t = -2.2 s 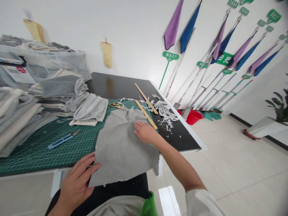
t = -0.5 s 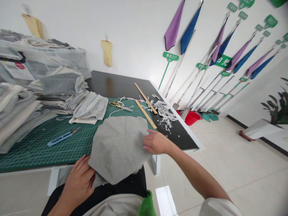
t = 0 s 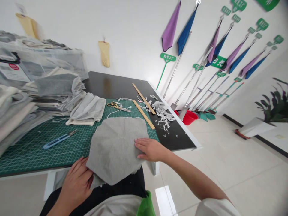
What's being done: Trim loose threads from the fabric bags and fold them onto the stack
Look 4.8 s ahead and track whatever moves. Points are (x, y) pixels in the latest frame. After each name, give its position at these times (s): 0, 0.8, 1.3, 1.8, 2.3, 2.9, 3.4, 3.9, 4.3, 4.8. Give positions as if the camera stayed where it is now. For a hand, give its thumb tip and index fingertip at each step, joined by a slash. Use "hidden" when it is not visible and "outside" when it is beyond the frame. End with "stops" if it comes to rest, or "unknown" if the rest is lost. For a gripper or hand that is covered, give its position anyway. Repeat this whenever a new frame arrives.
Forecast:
grey fabric bag: (118, 148) (122, 147) (122, 146) (122, 145) (122, 145) (124, 144) (125, 145) (124, 145) (125, 144) (122, 145)
right hand: (139, 156)/(137, 145) (156, 144)/(159, 136) (152, 159)/(156, 145) (144, 167)/(148, 148) (140, 169)/(144, 149) (158, 153)/(165, 143) (159, 153)/(162, 141) (154, 155)/(152, 143) (153, 142)/(156, 133) (142, 148)/(144, 136)

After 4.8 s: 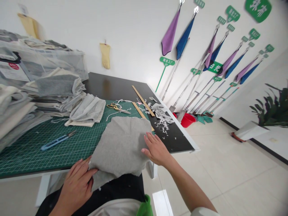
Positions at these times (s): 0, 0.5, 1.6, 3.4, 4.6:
grey fabric bag: (122, 147) (123, 147) (123, 143) (127, 134) (127, 130)
left hand: (90, 173)/(98, 171) (90, 173)/(98, 170) (89, 170)/(101, 162) unknown
right hand: (141, 150)/(143, 137) (140, 140)/(140, 131) (129, 131)/(127, 126) (151, 122)/(153, 129) (143, 119)/(145, 118)

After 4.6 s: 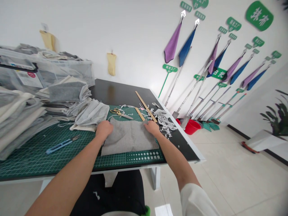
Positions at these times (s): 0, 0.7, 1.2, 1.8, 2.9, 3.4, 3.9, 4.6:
grey fabric bag: (129, 136) (130, 137) (128, 137) (129, 137) (134, 133) (133, 133) (130, 141) (128, 139)
left hand: (114, 126)/(110, 125) (117, 121)/(115, 118) (134, 155)/(132, 142) (130, 158)/(124, 144) (105, 152)/(104, 148) (105, 152)/(105, 148) (106, 152)/(111, 148) (117, 172)/(120, 156)
right hand: (146, 125)/(148, 124) (141, 122)/(142, 117) (133, 139)/(132, 131) (131, 148)/(131, 137) (138, 139)/(135, 138) (138, 139)/(136, 140) (127, 164)/(124, 162) (126, 161)/(123, 157)

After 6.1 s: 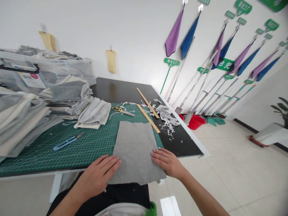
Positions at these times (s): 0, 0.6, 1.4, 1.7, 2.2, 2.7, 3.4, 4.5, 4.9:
grey fabric bag: (136, 152) (137, 152) (141, 153) (140, 154) (137, 152) (121, 129) (114, 138) (112, 137) (114, 135)
white thread scrap: hidden hidden hidden hidden hidden (108, 143) (108, 143) (108, 143) (109, 137)
left hand: (107, 172)/(121, 163) (111, 166)/(120, 161) (125, 166)/(133, 156) (125, 169)/(132, 159) (121, 161)/(123, 155) (111, 135)/(110, 139) (109, 157)/(105, 150) (103, 145)/(103, 147) (109, 142)/(109, 142)
right hand: (159, 164)/(152, 160) (160, 159)/(154, 156) (160, 156)/(154, 152) (160, 156)/(154, 153) (158, 154)/(154, 150) (135, 122)/(140, 127) (133, 127)/(134, 122) (127, 146)/(128, 137) (129, 136)/(130, 133)

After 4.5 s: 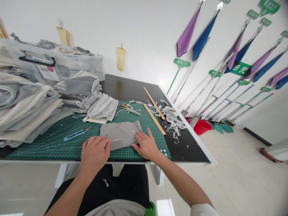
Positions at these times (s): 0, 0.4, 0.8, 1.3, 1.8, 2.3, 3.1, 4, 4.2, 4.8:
white thread scrap: (116, 140) (122, 135) (124, 136) (122, 135) (126, 134) (133, 135) (133, 145) (132, 143) (133, 143) (131, 146)
left hand: (110, 141)/(109, 142) (116, 138)/(116, 138) (121, 136)/(121, 140) (120, 136)/(121, 139) (123, 139)/(125, 138) (129, 145)/(134, 138) (131, 148)/(135, 142) (129, 143)/(130, 144) (130, 145)/(132, 146) (129, 149)/(133, 146)
right hand: (132, 144)/(134, 136) (136, 134)/(136, 131) (134, 130)/(133, 132) (127, 134)/(126, 137) (126, 136)/(124, 143) (132, 137)/(132, 143) (131, 144)/(133, 149) (129, 145)/(127, 148) (130, 143)/(129, 148) (132, 143)/(129, 147)

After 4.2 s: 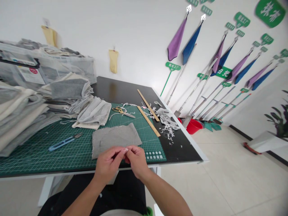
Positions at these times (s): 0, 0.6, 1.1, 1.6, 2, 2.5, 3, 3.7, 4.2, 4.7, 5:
white thread scrap: (127, 149) (125, 152) (125, 152) (124, 152) (125, 152) (126, 152) (163, 129) (162, 128) hidden hidden hidden
left hand: (124, 150)/(126, 151) (123, 155)/(127, 151) (122, 155)/(125, 152) (122, 155)/(125, 150) (121, 160)/(125, 153) (123, 159)/(126, 152) (121, 158)/(123, 152) (116, 157)/(118, 153) (111, 150)/(98, 143) (108, 148)/(102, 140) (113, 154)/(107, 140)
right hand: (124, 149)/(123, 153) (126, 148)/(123, 152) (124, 149)/(121, 154) (125, 150)/(123, 157) (125, 149)/(119, 158) (125, 151)/(125, 157) (161, 127)/(159, 130) (162, 130)/(162, 127) (133, 139)/(139, 135) (134, 137)/(135, 136) (132, 129)/(133, 129)

